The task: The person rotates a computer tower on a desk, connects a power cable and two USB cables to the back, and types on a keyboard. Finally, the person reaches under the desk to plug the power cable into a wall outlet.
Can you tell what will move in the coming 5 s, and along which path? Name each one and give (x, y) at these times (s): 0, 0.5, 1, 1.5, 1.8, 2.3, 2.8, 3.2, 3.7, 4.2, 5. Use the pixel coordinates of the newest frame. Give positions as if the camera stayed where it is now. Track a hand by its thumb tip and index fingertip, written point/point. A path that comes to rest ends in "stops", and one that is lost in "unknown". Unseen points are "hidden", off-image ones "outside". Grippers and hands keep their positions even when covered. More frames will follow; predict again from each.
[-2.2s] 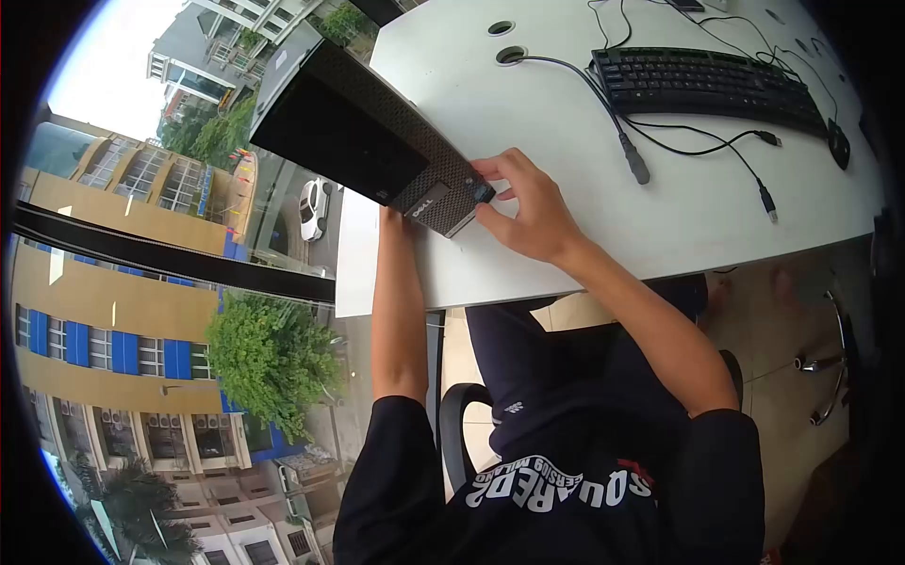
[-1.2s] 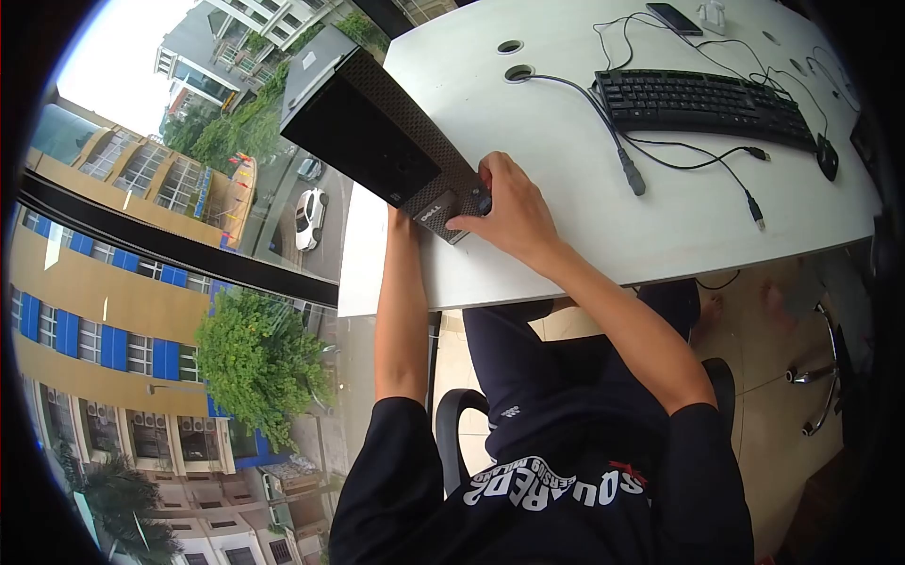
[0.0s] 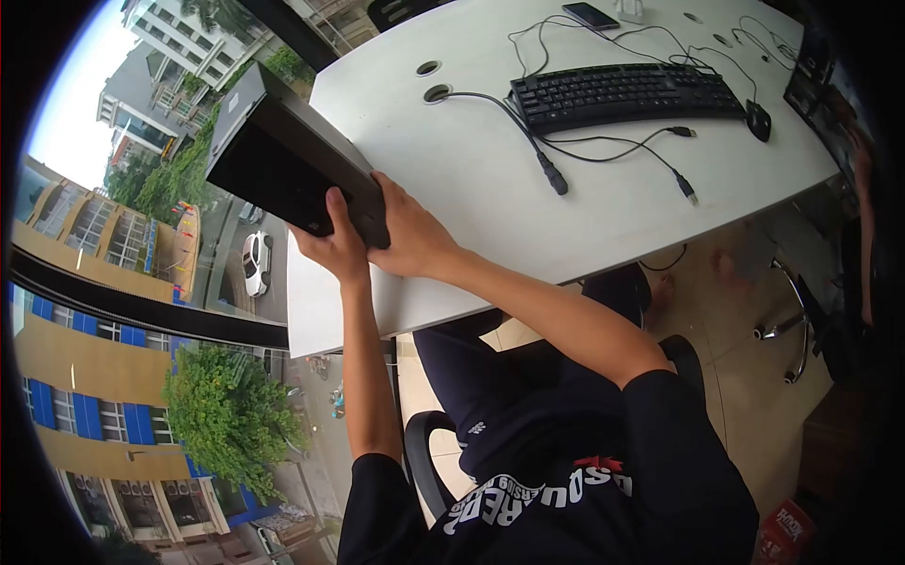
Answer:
black Dell computer tower: (294, 162) (305, 166) (298, 193) (294, 197) (298, 187) (304, 171) (292, 174) (329, 149) (335, 164) (387, 172) (379, 165)
left hand: (326, 192)/(298, 195) (364, 166)/(276, 199) (322, 289)/(242, 282) (360, 284)/(285, 325) (323, 291)/(271, 318) (242, 248)/(246, 234) (315, 219)/(306, 234) (306, 180)/(338, 158) (381, 237)/(343, 203) (364, 183)/(329, 157) (340, 195)/(339, 180)
right hand: (372, 250)/(384, 171) (397, 272)/(410, 207) (457, 170)/(479, 134) (366, 101)/(365, 122) (381, 107)/(386, 107) (402, 189)/(412, 164) (371, 179)/(391, 131) (393, 246)/(401, 175) (409, 229)/(401, 176) (395, 167)/(400, 149) (550, 182)/(552, 162)

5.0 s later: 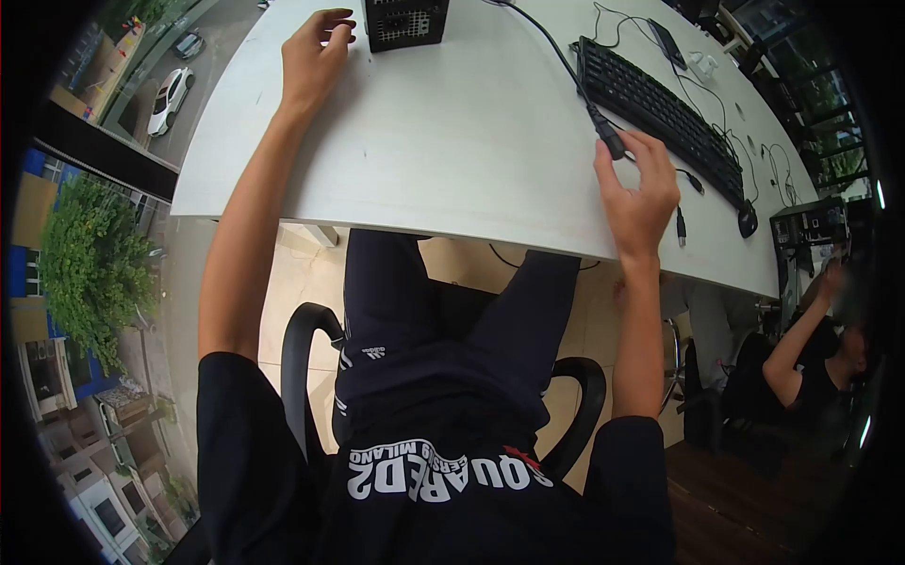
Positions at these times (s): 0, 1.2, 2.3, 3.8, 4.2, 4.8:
black Dell computer tower: (404, 20) outside outside outside outside outside
black power cable: (568, 68) (511, 22) (504, 27) (511, 39) (509, 38) (495, 53)
thin black USB cable: (679, 215) (679, 215) (679, 215) (679, 215) (679, 215) (648, 146)
thick black USB cable: (689, 177) (689, 177) (689, 177) (689, 177) (689, 177) (630, 150)
left hand: (337, 27)/(346, 12) outside outside unknown
right hand: (600, 148)/(615, 134) (411, 51)/(429, 40) (393, 39)/(421, 50) (393, 41)/(412, 57) (393, 55)/(417, 56) (659, 182)/(664, 165)

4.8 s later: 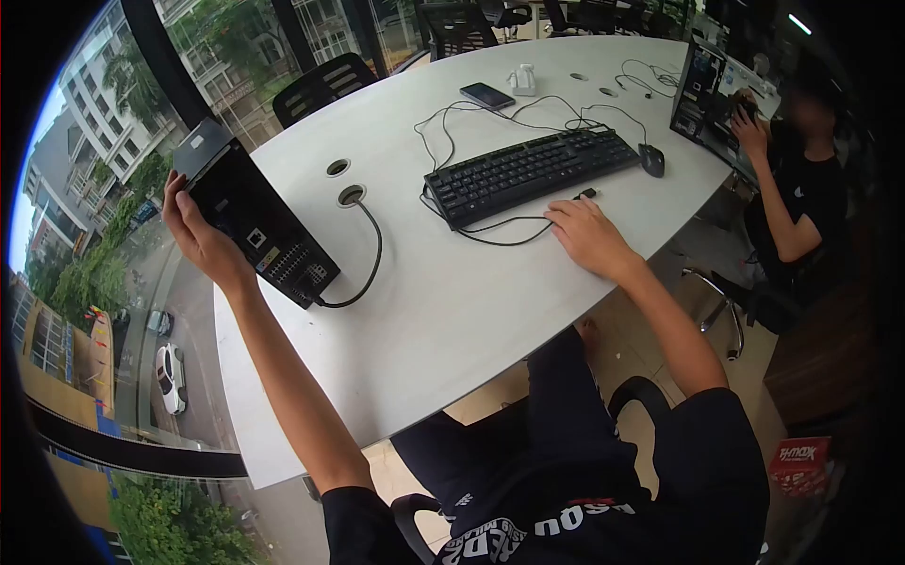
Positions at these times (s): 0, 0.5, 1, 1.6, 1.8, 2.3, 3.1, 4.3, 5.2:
thin black USB cable: (526, 218) (414, 278) (365, 236) (377, 250) (351, 250) (336, 287) (312, 257) (322, 273) (296, 296)
thick black USB cable: (512, 243) (431, 282) (375, 249) (387, 263) (373, 260) (357, 290) (332, 273) (350, 239) (344, 252)
left hand: (177, 196)/(182, 172) (185, 209)/(177, 182) (380, 277)/(328, 236) (390, 289)/(387, 271) (345, 272)/(350, 253) (305, 262)/(312, 274) (306, 276)/(301, 254) (316, 278)/(311, 254) (255, 270)/(266, 267)
right hand: (557, 232)/(551, 215) (459, 293)/(461, 290) (352, 198)/(349, 191) (366, 210)/(351, 201) (367, 213)/(359, 204) (335, 297)/(331, 279) (334, 280)/(327, 272) (349, 251)/(345, 248) (342, 263)/(338, 261)

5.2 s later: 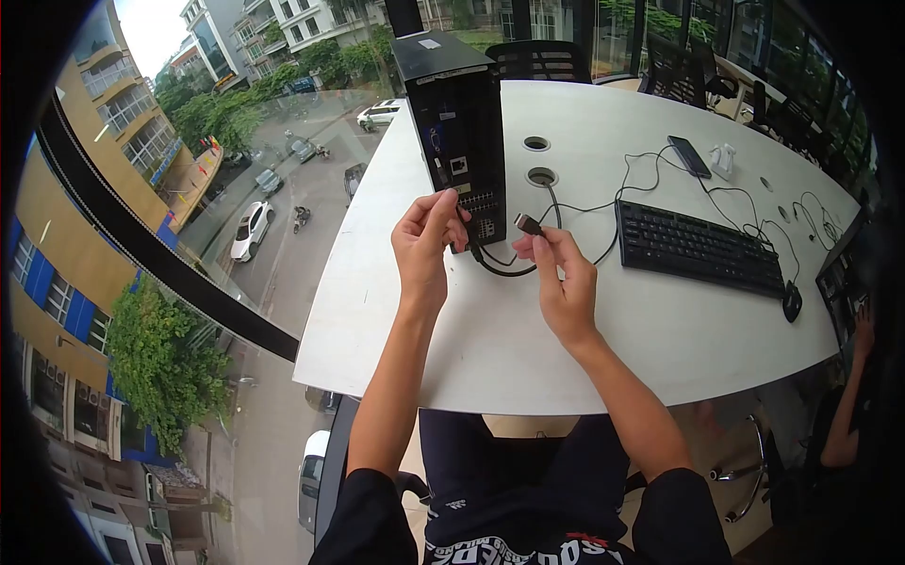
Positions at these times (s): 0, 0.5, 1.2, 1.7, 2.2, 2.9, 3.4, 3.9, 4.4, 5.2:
thin black USB cable: (478, 243) (468, 229) (598, 240) stops
thick black USB cable: (534, 229) (547, 223) (571, 230) (550, 215) (571, 247) (486, 218) (458, 200) (528, 234) (612, 280) (612, 280)
black keyboard: (701, 250) (701, 250) (701, 250) (701, 250) (701, 250) (701, 250) (701, 250) (701, 250) (709, 252) (686, 294)
left hand: (447, 194)/(455, 198) (437, 172)/(442, 192) (394, 165)/(413, 176) (394, 193)/(412, 203) (393, 196)/(415, 205) (399, 195)/(420, 206) (410, 194)/(427, 205) (415, 200)/(430, 206) (411, 198)/(424, 211) (626, 295)/(626, 300)
right hand: (537, 240)/(530, 235) (541, 237)/(533, 233) (543, 235)/(533, 230) (548, 234)/(529, 237) (558, 243)/(543, 230) (484, 193)/(488, 183) (453, 192)/(460, 188) (476, 231)/(486, 213) (621, 264)/(630, 229) (662, 323)/(690, 280)

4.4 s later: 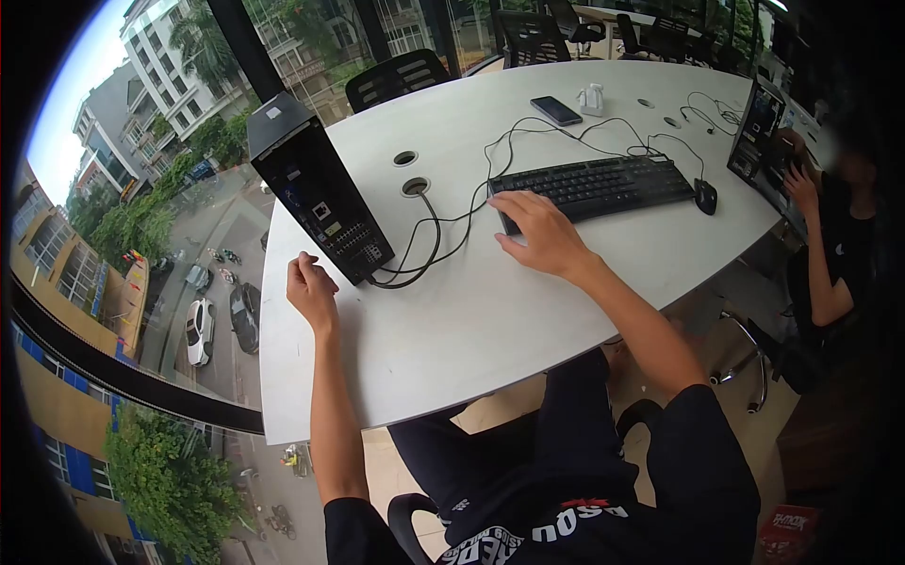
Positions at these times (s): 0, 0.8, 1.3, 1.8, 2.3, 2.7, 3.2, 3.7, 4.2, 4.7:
thin black USB cable: (410, 247) (410, 247) (455, 234) (355, 301) stops
thick black USB cable: (445, 256) (445, 256) (427, 275) (380, 340) (390, 331) stops
black keyboard: (594, 188) (590, 235) (590, 247) (585, 248) (580, 250) (588, 250) stops
left hand: (300, 253)/(316, 259) (499, 263)/(499, 266) (516, 204)/(505, 200) (435, 244)/(437, 242) (481, 247)/(470, 230) (542, 315)/(516, 249) (529, 315)/(519, 259) stops
right hand: (499, 236)/(495, 202) (561, 272)/(577, 221) (560, 279)/(574, 236) (564, 273)/(575, 238) (680, 189)/(685, 176) (658, 198)/(665, 181) (694, 155)/(700, 155) (668, 128)/(662, 121) (686, 175)/(696, 178) (664, 156)/(663, 162)

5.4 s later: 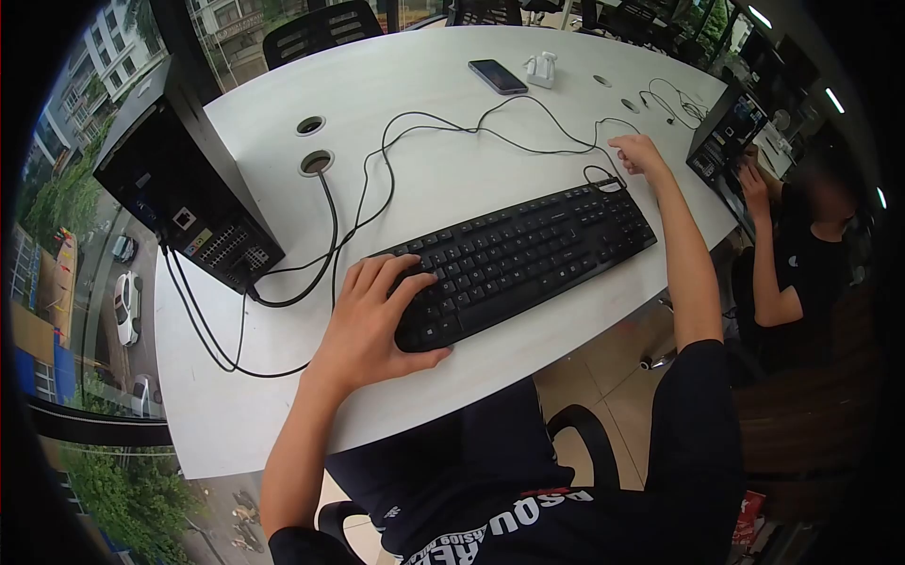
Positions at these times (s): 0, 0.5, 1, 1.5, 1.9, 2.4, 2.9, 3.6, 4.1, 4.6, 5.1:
black Dell computer tower: (184, 191) (184, 191) (184, 191) (184, 191) (184, 191) (184, 191) (184, 191) (184, 191) (177, 190) (143, 247) (140, 263)
black keyboard: (520, 260) (523, 264) (524, 267) (524, 269) (530, 269) (520, 252) (482, 253) (410, 297) stops
black wired mouse: (668, 204) (668, 204) (668, 204) (668, 204) (668, 204) (659, 192) (658, 199) (665, 232) stops
right hand: (609, 141)/(611, 149) (623, 154)/(625, 158) (570, 114)/(570, 118) (628, 168)/(618, 165) (659, 184)/(668, 175) (652, 190)/(658, 177) (654, 183)/(660, 169) (99, 127)/(142, 55) (116, 148)/(158, 123) (109, 190)/(114, 134) (111, 203)/(94, 162)

